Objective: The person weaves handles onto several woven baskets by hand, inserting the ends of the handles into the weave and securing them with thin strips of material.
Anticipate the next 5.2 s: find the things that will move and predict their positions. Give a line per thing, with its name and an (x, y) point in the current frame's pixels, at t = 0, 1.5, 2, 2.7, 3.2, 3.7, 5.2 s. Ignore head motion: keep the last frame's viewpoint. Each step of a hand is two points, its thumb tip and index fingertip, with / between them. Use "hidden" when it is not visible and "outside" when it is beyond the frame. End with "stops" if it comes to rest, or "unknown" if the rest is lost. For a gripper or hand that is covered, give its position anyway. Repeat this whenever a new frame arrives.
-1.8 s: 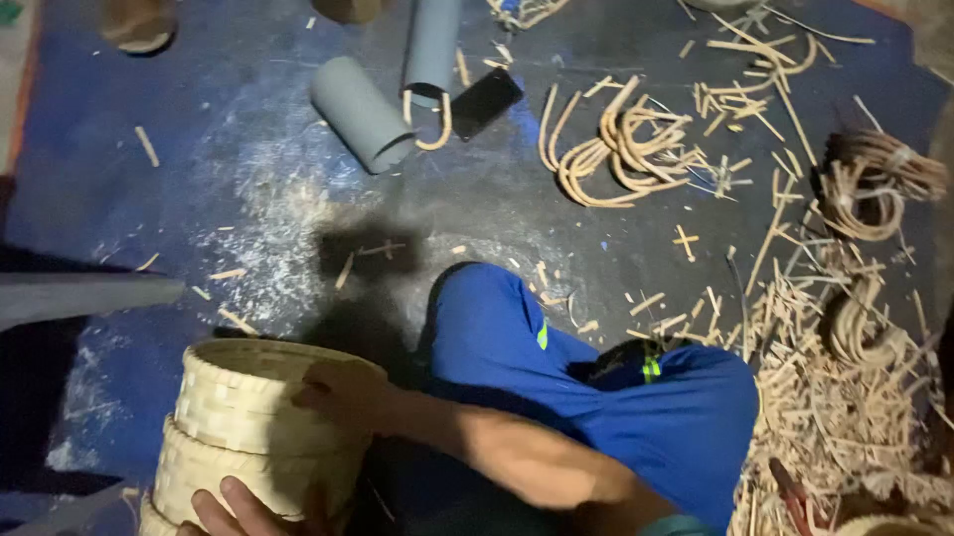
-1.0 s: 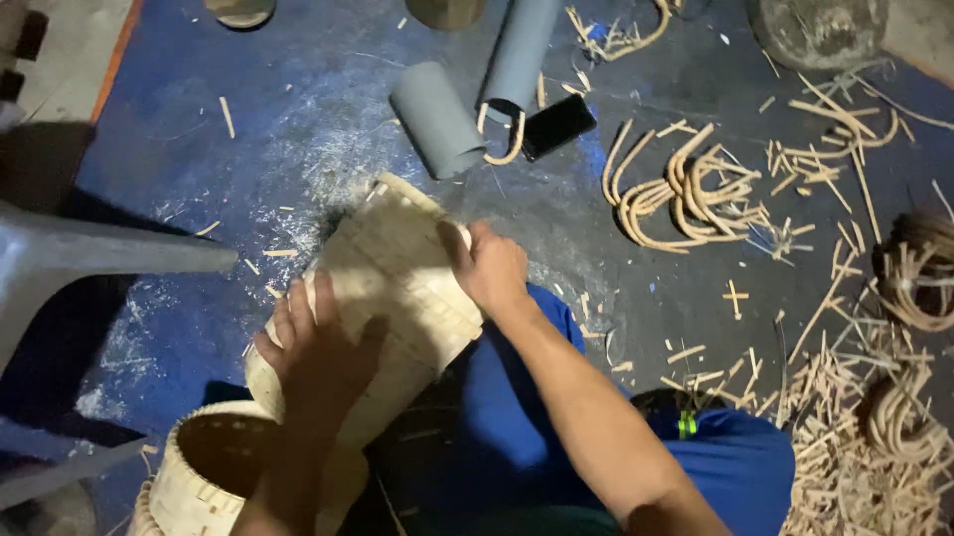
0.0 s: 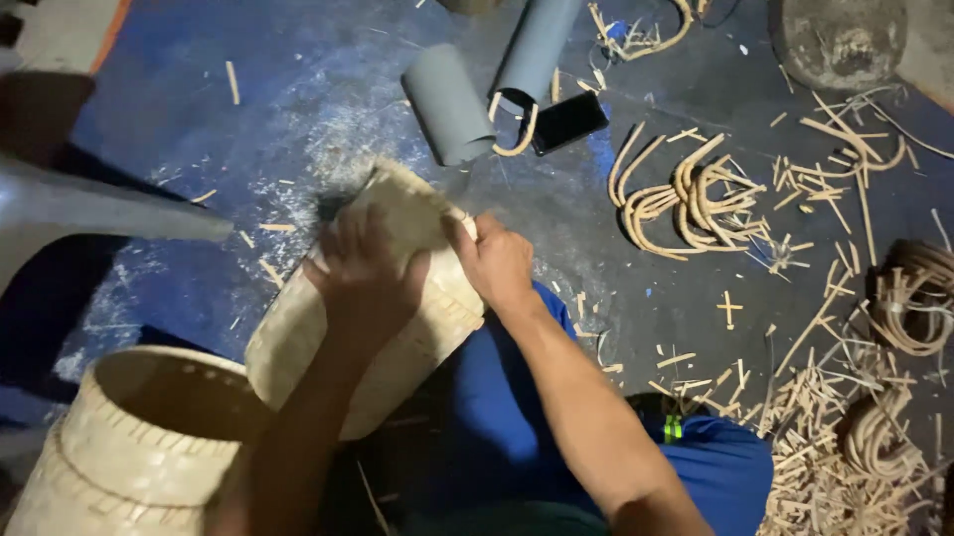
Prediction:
small woven bamboo basket: (405, 246) (418, 249) (468, 217) (445, 211) (374, 263) (366, 259) (661, 327)
larger woven bamboo basket: (337, 360) (364, 368) (403, 389) (312, 289) (293, 282) stops
left hand: (422, 259)/(369, 210) (416, 270)/(363, 222) (363, 289)/(332, 257) (346, 321)/(328, 323) (361, 334)/(347, 334) (375, 338)/(365, 335) (564, 264)/(579, 261)
right hand: (450, 225)/(475, 239) (449, 224)/(477, 234) (473, 206)/(514, 228) (449, 302)/(454, 289) (686, 213)/(712, 209) (698, 213)/(713, 208) outside

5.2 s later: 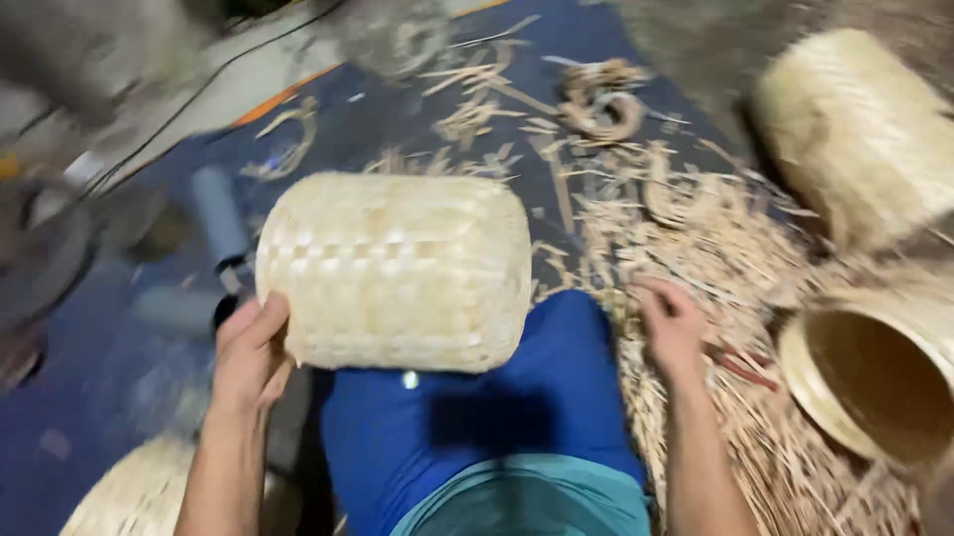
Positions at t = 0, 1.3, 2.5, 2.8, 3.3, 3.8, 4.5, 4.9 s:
small woven bamboo basket: (394, 271) (506, 325) (473, 362) (458, 363) (466, 365) (475, 357) (472, 363) (468, 367)
U-shaped rattan handle: hidden hidden (651, 244) (540, 227) (485, 245) (496, 235) (498, 242) (494, 246)
left hand: (275, 302)/(299, 290) (415, 270)/(418, 272) (442, 296)/(423, 290) (438, 289)/(422, 278) (456, 281)/(442, 267) (466, 290)/(447, 267) (468, 301)/(449, 264) (458, 307)/(444, 271)
right hand: (642, 296)/(640, 286) (594, 381)/(618, 314) (642, 248)/(644, 219) (552, 229)/(527, 201) (492, 250)/(483, 240) (500, 243)/(484, 232) (501, 245)/(486, 236) (493, 254)/(479, 242)

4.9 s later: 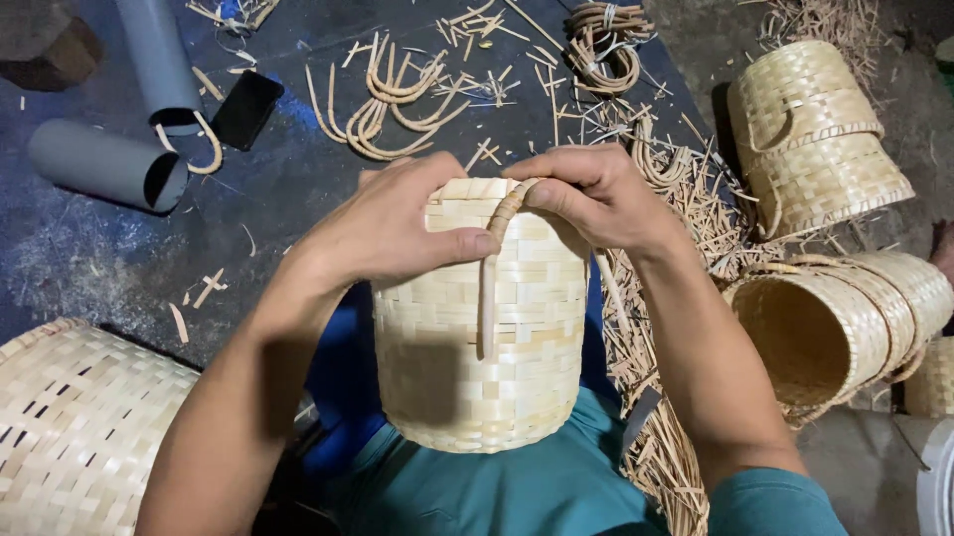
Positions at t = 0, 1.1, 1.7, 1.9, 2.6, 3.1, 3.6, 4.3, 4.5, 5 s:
small woven bamboo basket: (480, 316) (468, 319) (476, 323) (479, 323) (456, 322) (478, 323) (483, 321) (481, 317) (478, 320) (458, 329)
U-shaped rattan handle: (529, 186) (550, 154) (544, 176) (543, 192) (471, 183) (474, 191) (473, 191) (479, 186) (480, 177) (457, 178)
left hand: (486, 247)/(465, 202) (480, 260)/(449, 208) (490, 182)/(462, 206) (494, 184)/(467, 207) (436, 201)/(440, 181) (457, 187)/(455, 178) (455, 182)/(452, 175) (457, 180)/(457, 181) (446, 151)/(452, 186) (402, 151)/(424, 188)
right hand: (529, 195)/(511, 177) (559, 150)/(553, 134) (553, 184)/(546, 171) (550, 201)/(539, 191) (559, 251)/(528, 192) (506, 299)/(511, 184) (507, 294)/(514, 180) (529, 283)/(519, 182) (508, 240)/(517, 203) (502, 193)/(521, 189)

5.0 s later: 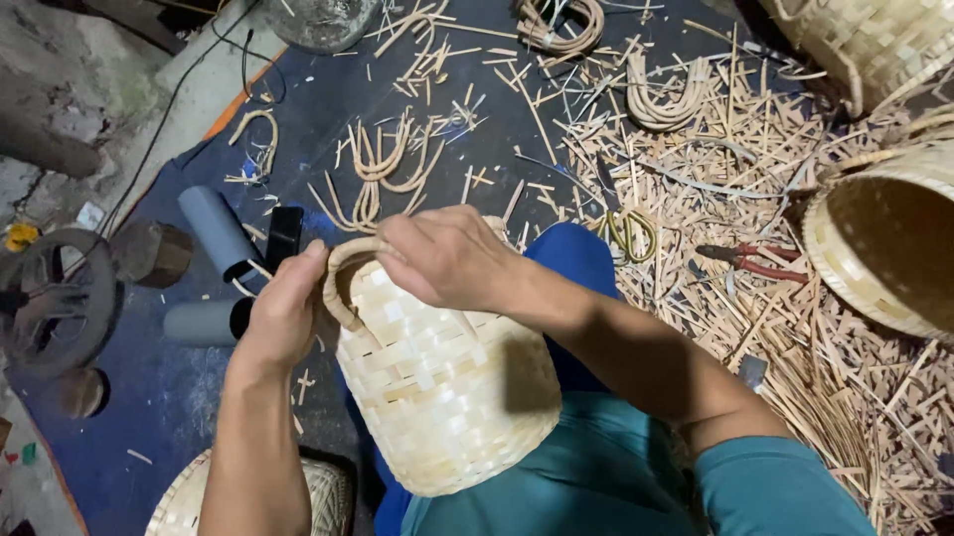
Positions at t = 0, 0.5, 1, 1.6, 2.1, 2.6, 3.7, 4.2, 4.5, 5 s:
small woven bamboo basket: (449, 360) (443, 366) (457, 356) (475, 352) (481, 353) (493, 266) (522, 250) (519, 254) (515, 252) (532, 250)
U-shaped rattan handle: (358, 249) (339, 267) (388, 262) (405, 248) (422, 258) (389, 309) (409, 255) (408, 262) (403, 264) (418, 275)
left hand: (316, 247)/(361, 258) (309, 266)/(362, 262) (355, 244)/(397, 250) (374, 231)/(410, 249) (382, 248)/(392, 279) (368, 325)/(387, 302) (466, 324)/(443, 250) (471, 321)/(434, 288) (471, 315)/(431, 291) (478, 326)/(396, 257)
right hand: (380, 250)/(392, 238) (367, 267)/(361, 254) (422, 277)/(432, 271) (423, 261)/(450, 253) (481, 280)/(501, 262) (578, 190)/(558, 148) (594, 152)/(576, 136) (588, 162)/(570, 144) (585, 165)/(566, 142) (608, 167)/(589, 145)

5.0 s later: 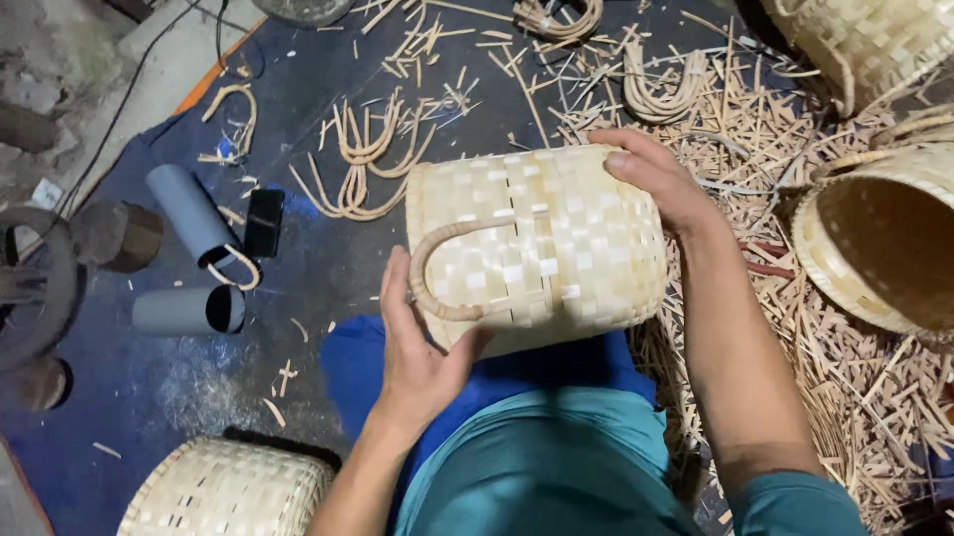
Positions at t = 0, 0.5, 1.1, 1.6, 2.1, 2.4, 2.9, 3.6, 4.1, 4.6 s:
small woven bamboo basket: (534, 249) (514, 250) (521, 265) (515, 263) (513, 273) (450, 307) (287, 398) (270, 384) (341, 345) (355, 365)
U-shaped rattan handle: (417, 274) (396, 284) (408, 304) (401, 315) (421, 326) (358, 394) (247, 517) (318, 492) hidden hidden
U-shaped rattan handle: (469, 215) (469, 215) (469, 215) (469, 215) (469, 215) (469, 215) (469, 215) (452, 221) (438, 239) (416, 268)
left hand: (479, 327)/(395, 256) (469, 319)/(376, 267) (422, 332)/(394, 279) (408, 344)/(423, 267) (373, 261)/(435, 243) (344, 306)/(367, 293) (188, 473)/(181, 452) (169, 504)/(193, 465) (221, 419)/(211, 385) (239, 410)/(209, 379)
right hand: (610, 164)/(589, 141) (582, 167)/(567, 138) (597, 186)/(575, 148) (606, 184)/(582, 150) (584, 199)/(562, 154) (527, 284)/(521, 213) (424, 341)/(414, 329) (470, 247)/(453, 239) (418, 317)/(401, 230) (456, 387)/(420, 291)

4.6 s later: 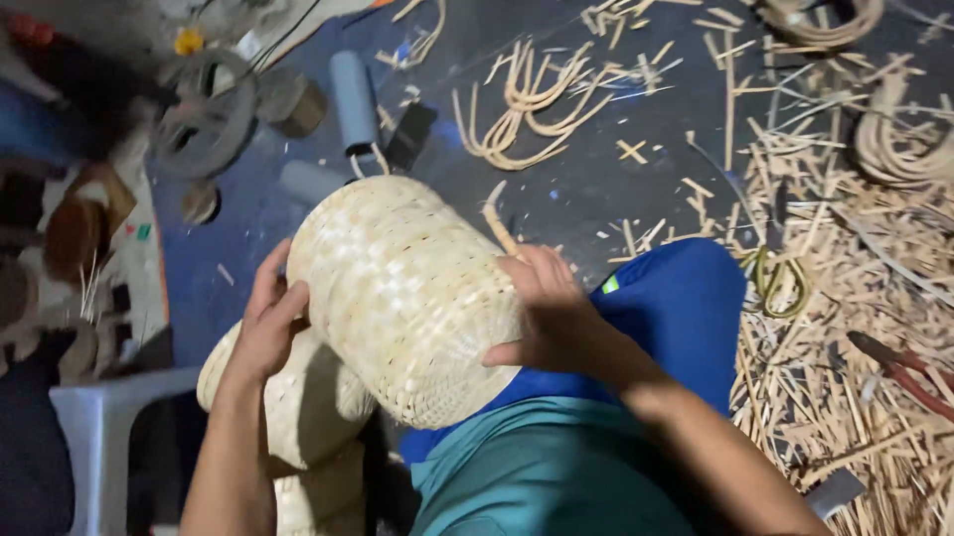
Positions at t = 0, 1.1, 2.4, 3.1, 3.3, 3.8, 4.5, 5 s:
small woven bamboo basket: (410, 298) (420, 336) (464, 348) (471, 349) (470, 351) (463, 357) (487, 357) (466, 352)
U-shaped rattan handle: (504, 235) (587, 280) (505, 219) (515, 216) (513, 217) (497, 228) (487, 215) (546, 153)
left hand: (301, 289)/(289, 250) (349, 250)/(346, 254) (465, 268)/(479, 229) (474, 299)/(480, 223) (471, 319)/(476, 219) (449, 313)/(467, 226) (466, 298)/(473, 220) (477, 285)/(474, 214)
right hand: (491, 365)/(497, 259) (620, 349)/(601, 286) (517, 218)/(512, 205) (520, 219)/(514, 206) (518, 220)/(516, 204) (507, 232)/(504, 215) (501, 217)/(493, 199) (541, 153)/(539, 134)

